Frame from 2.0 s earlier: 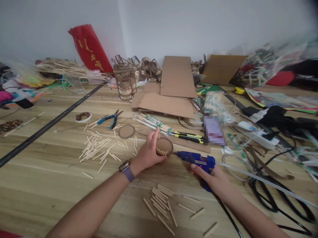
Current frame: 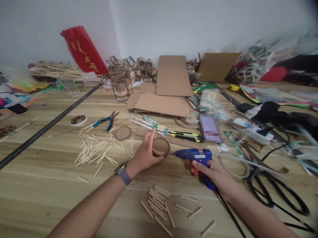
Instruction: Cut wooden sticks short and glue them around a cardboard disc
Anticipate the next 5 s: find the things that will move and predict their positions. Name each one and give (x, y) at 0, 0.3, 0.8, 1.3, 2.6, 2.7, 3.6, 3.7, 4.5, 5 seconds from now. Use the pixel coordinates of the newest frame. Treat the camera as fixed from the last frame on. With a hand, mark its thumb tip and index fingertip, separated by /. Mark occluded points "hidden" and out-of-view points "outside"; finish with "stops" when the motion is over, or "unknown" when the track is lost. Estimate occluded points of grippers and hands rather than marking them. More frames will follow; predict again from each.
blue hot glue gun: (198, 157) (203, 157) (193, 164) (188, 165) (186, 165) (186, 165) (203, 157) (201, 158) stops
short wooden stick: (163, 190) (163, 190) (163, 190) (163, 190) (163, 190) (163, 190) (163, 190) (163, 190) (167, 169) (169, 158)
right hand: (191, 161)/(191, 170) (196, 160)/(194, 167) (186, 168)/(189, 174) (183, 168)/(182, 171) (182, 167)/(181, 169) (182, 168)/(181, 169) (198, 154)/(211, 167) (200, 154)/(214, 170) (166, 187)/(160, 192) (173, 158)/(171, 160)

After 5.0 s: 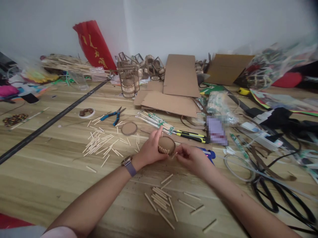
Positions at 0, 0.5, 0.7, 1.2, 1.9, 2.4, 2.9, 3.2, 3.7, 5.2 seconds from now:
blue hot glue gun: (209, 155) (209, 155) (209, 155) (209, 155) (209, 155) (206, 156) (205, 157) (206, 152) (210, 157) (195, 170)
right hand: (178, 156)/(176, 158) (173, 153)/(171, 155) (173, 153)/(171, 154) (173, 152)/(171, 154) (174, 152)/(171, 154) (191, 150)/(192, 153) (203, 163)/(209, 165) (206, 161)/(206, 161) (210, 160)/(202, 165) (188, 174)/(187, 172)

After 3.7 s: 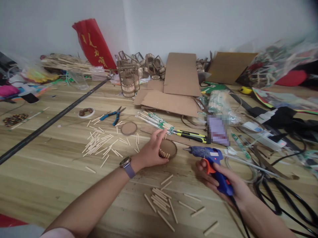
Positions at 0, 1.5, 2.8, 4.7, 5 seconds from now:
blue hot glue gun: (211, 159) (195, 171) (195, 171) (205, 156) (205, 154)
right hand: (211, 161)/(203, 166) (189, 175)/(187, 173) (188, 174)/(187, 172) (210, 162)/(212, 160) (169, 188)/(165, 190)

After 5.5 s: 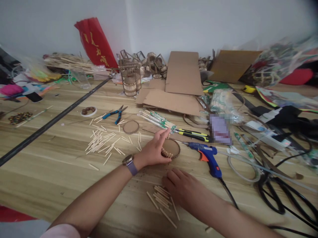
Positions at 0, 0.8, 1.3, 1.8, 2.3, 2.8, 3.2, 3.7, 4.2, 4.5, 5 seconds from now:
blue hot glue gun: (208, 153) (208, 153) (208, 153) (208, 153) (208, 153) (208, 153) (208, 153) (208, 153) (212, 155) (215, 156) (206, 165)
right hand: (168, 184)/(168, 187) (176, 157)/(173, 158) (176, 157)/(172, 157) (176, 156)/(174, 158) (176, 156)/(174, 157) (176, 156)/(175, 158) (176, 156)/(175, 158) (200, 150)/(208, 157) unknown

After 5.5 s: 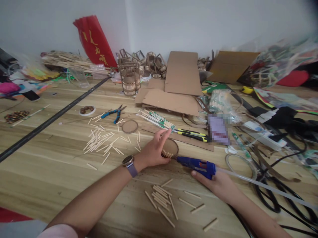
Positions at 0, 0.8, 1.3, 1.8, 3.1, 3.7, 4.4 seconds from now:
blue hot glue gun: (200, 167) (199, 168) (198, 167) (207, 161) (201, 156) stops
short wooden stick: (167, 182) (167, 182) (167, 182) (167, 182) hidden hidden (183, 163)
right hand: (191, 171)/(188, 169) (190, 171)/(186, 167) (190, 171)/(187, 167) (195, 163)/(194, 166) (163, 190)/(162, 190) (167, 184)/(167, 186) (187, 164)/(182, 165)

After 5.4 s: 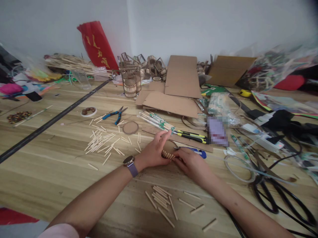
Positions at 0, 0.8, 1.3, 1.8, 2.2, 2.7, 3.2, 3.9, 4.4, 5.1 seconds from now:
blue hot glue gun: (198, 153) (198, 153) (198, 153) (198, 156) (198, 157) (203, 155) (213, 153) (205, 165) (201, 166) (200, 167)
right hand: (175, 157)/(173, 159) (174, 157)/(175, 158) (174, 157)/(175, 159) (179, 155)/(174, 153) (200, 162)/(208, 169) (204, 164)/(202, 162) (207, 155)/(205, 163) (195, 168)/(198, 177) (192, 170)/(196, 179) (192, 170)/(190, 175)

